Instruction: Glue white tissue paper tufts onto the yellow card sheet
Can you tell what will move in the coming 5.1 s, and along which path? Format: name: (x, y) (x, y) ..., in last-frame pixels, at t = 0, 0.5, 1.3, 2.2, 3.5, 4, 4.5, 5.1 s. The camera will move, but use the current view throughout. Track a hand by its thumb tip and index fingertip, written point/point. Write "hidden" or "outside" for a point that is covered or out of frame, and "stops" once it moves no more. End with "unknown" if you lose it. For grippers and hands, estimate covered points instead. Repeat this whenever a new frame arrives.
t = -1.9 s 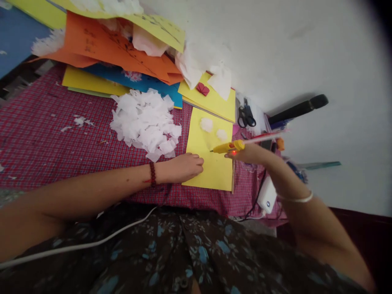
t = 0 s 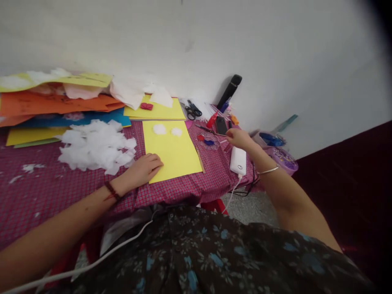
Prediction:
wooden pencil: (200, 158) (200, 158) (200, 136) (185, 135) (182, 137) (186, 143) stops
left hand: (162, 168)/(163, 170) (161, 169)/(162, 171) (153, 159)/(147, 168) (148, 164)/(150, 181) (163, 182)/(155, 183) (65, 113)/(82, 126) (109, 119)/(107, 126) (45, 111)/(59, 126)
right hand: (227, 138)/(226, 136) (200, 153)/(204, 154) (197, 134)/(197, 133) (190, 128)/(190, 136) (183, 134)/(183, 138) (186, 138)/(186, 143) (187, 136)/(185, 142) (186, 136)/(185, 140)

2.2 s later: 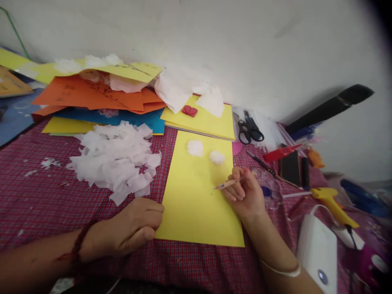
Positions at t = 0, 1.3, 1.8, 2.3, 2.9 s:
wooden pencil: (233, 181) (225, 179) (230, 196) (232, 195) (230, 191)
left hand: (154, 234)/(154, 242) (173, 246)/(162, 239) (70, 116)/(97, 132) (136, 125)/(134, 129) (31, 113)/(60, 132)
right hand: (244, 166)/(239, 180) (227, 171)/(225, 173) (231, 183)/(227, 187) (234, 180)/(226, 182) (231, 175)/(228, 181)

